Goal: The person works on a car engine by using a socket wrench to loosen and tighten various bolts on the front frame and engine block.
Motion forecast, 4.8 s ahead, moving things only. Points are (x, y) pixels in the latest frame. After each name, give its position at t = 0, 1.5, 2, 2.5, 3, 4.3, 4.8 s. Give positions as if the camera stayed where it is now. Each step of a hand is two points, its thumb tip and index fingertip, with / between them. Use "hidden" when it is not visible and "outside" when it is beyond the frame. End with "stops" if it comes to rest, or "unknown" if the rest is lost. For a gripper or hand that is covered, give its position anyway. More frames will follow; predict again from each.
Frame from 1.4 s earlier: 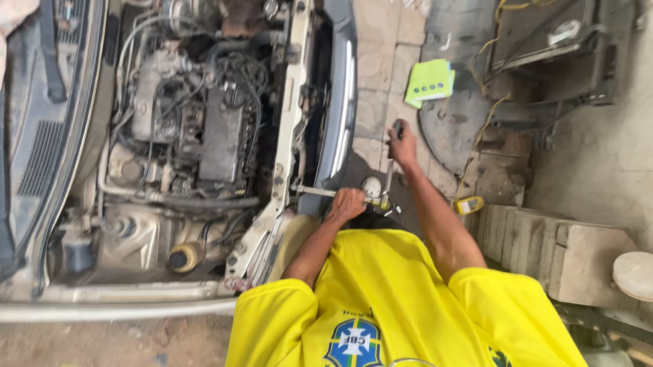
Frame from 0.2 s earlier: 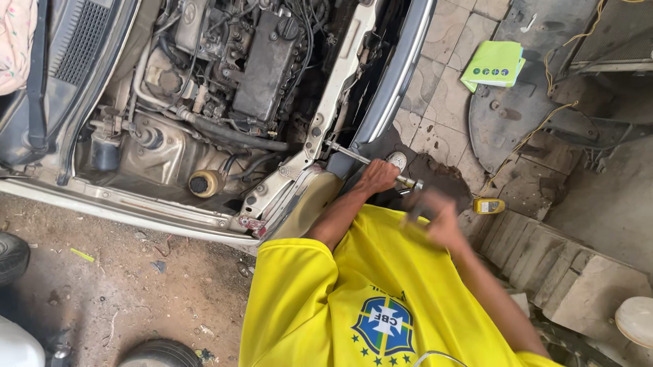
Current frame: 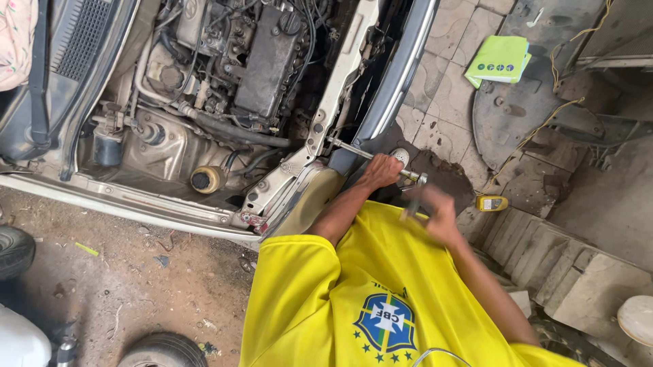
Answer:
ratchet wrench with long extension bar: (410, 175) (424, 186) (418, 182) (420, 189) (417, 187) (406, 184) (406, 179)
small metal socket: (335, 141) (342, 151) (338, 149) (336, 154) (334, 153) (324, 144) (323, 150)
left hand: (396, 172)/(393, 172) (409, 182)/(406, 182) (410, 180)/(403, 179) (400, 184)/(398, 184) (397, 182)/(393, 183) (387, 177)/(384, 175) (383, 174)/(381, 174)
right hand: (401, 212)/(405, 194) (458, 115)/(463, 109) (431, 198)/(432, 185) (455, 137)/(464, 127) (448, 134)/(460, 117) (441, 133)/(443, 126) (433, 115)/(433, 112)

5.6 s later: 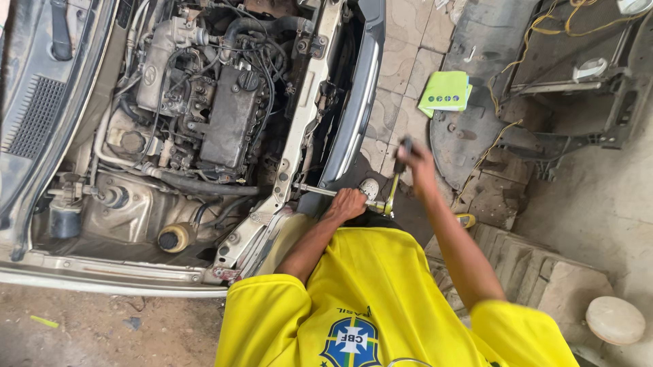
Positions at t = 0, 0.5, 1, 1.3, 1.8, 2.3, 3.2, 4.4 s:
ratchet wrench with long extension bar: (385, 206) (380, 201) (387, 211) (382, 213) (394, 216) (389, 217) (391, 218) (397, 217)
small metal socket: (302, 187) (302, 187) (303, 185) (308, 185) (313, 188) (312, 192) stops
left hand: (360, 204)/(358, 204) (361, 199)/(360, 200) (361, 207)/(359, 205) (364, 205)/(361, 208) (367, 207)/(365, 211) (370, 209)/(367, 213) (384, 216)/(381, 215) (386, 220)/(377, 217)
right hand: (399, 154)/(400, 143) (371, 248)/(376, 237) (404, 140)/(408, 138) (395, 231)/(392, 222) (416, 150)/(420, 148) (391, 255)/(393, 246) (384, 255)/(390, 238) (416, 154)/(414, 152)

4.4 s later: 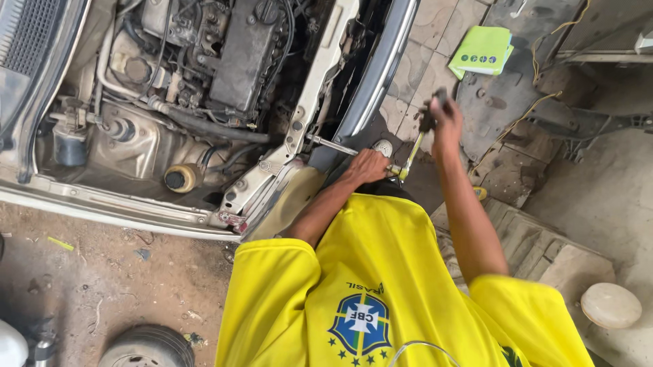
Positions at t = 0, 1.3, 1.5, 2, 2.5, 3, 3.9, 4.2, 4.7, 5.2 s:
ratchet wrench with long extension bar: (401, 171) (392, 177) (388, 171) (387, 173) (389, 171) (387, 169) (386, 180) (389, 179) (393, 175) (399, 174)
left hand: (388, 173)/(378, 169) (371, 171)/(368, 167) (371, 164)/(368, 163) (364, 164)/(361, 166) (368, 164)/(367, 163) (367, 164)/(363, 163) (362, 168)/(359, 167) (362, 168)/(359, 168) (367, 169)/(362, 173) (377, 162)/(374, 164)
right hand: (435, 103)/(432, 101) (424, 147)/(426, 141) (380, 219)/(382, 202) (417, 111)/(419, 110) (419, 142)/(419, 134) (417, 153)/(413, 148) (412, 132)/(424, 129) (423, 141)/(445, 119) (425, 158)/(446, 137) (409, 186)/(399, 194)

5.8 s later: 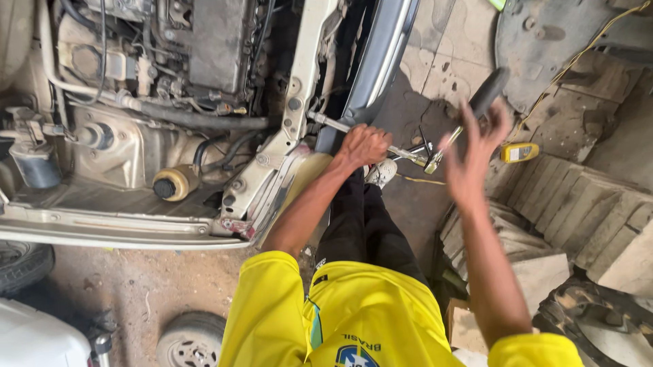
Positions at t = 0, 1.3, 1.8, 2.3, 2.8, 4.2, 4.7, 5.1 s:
ratchet wrench with long extension bar: (424, 161) (420, 152) (416, 154) (420, 149) (402, 171) (413, 163) (407, 137) (405, 160)
small metal socket: (317, 117) (321, 124) (313, 115) (306, 113) (305, 120) (298, 124) (292, 120) (297, 129)
left hand: (380, 146)/(378, 146) (378, 141)/(377, 140) (404, 140)/(393, 144) (389, 133)/(386, 136) (377, 149)/(372, 150) (365, 137)/(366, 138) (368, 133)/(371, 124) (357, 139)/(358, 138)
right hand: (446, 143)/(458, 117) (440, 156)/(441, 140) (433, 198)/(392, 201) (440, 105)/(444, 91) (395, 230)/(394, 208) (476, 84)/(518, 62) (421, 174)/(404, 162) (420, 210)/(441, 190)

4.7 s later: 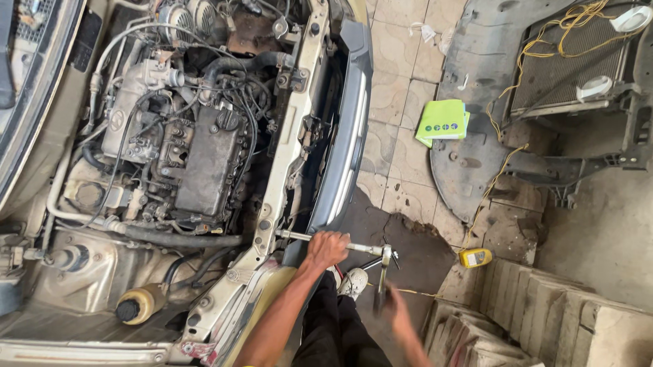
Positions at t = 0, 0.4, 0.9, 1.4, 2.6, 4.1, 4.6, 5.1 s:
ratchet wrench with long extension bar: (375, 251) (370, 265) (367, 253) (366, 263) (363, 270) (374, 286) (374, 281) (377, 288)
small metal socket: (284, 233) (284, 236) (280, 239) (284, 230) (276, 236) (287, 251) (286, 247) (291, 245)
left hand: (343, 246)/(345, 238) (336, 253)/(337, 252) (336, 248)/(339, 242) (333, 250)/(330, 250) (325, 254)/(325, 253) (332, 265)/(332, 263) (328, 266)/(329, 264) (332, 262)/(330, 264)
right hand: (391, 285)/(379, 277) (378, 301)/(392, 281) (389, 267)/(382, 261) (351, 314)/(367, 291) (385, 238)/(397, 227) (394, 306)/(390, 294) outside/(368, 344) (402, 263)/(400, 263)

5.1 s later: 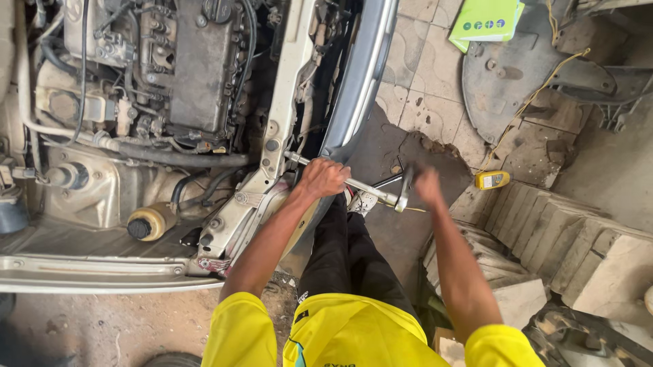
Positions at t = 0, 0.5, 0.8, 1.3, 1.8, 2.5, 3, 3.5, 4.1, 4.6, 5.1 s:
ratchet wrench with long extension bar: (388, 198) (390, 201) (401, 172) (392, 182) (396, 182) (391, 195) (398, 177) (395, 206) (460, 243) (581, 140) outside
small metal socket: (293, 156) (292, 162) (296, 162) (292, 156) (294, 158) (296, 159) (298, 159) (303, 166) (339, 203) (430, 80) outside
left hand: (340, 174)/(339, 176) (339, 179)/(338, 178) (346, 169)/(344, 164) (338, 167)/(335, 168) (340, 167)/(338, 169) (343, 172)/(338, 175) (345, 164)/(341, 170) (347, 179)/(345, 179) (403, 228)/(399, 210) (488, 129)/(485, 113) outside
right hand: (415, 170)/(412, 170) (354, 305)/(384, 270) (383, 292)/(398, 267) (411, 244)/(407, 213) (455, 81)/(432, 110) (457, 135)/(437, 152) (460, 165)/(443, 163) (470, 124)/(450, 143) (577, 319)/(502, 276) outside outside

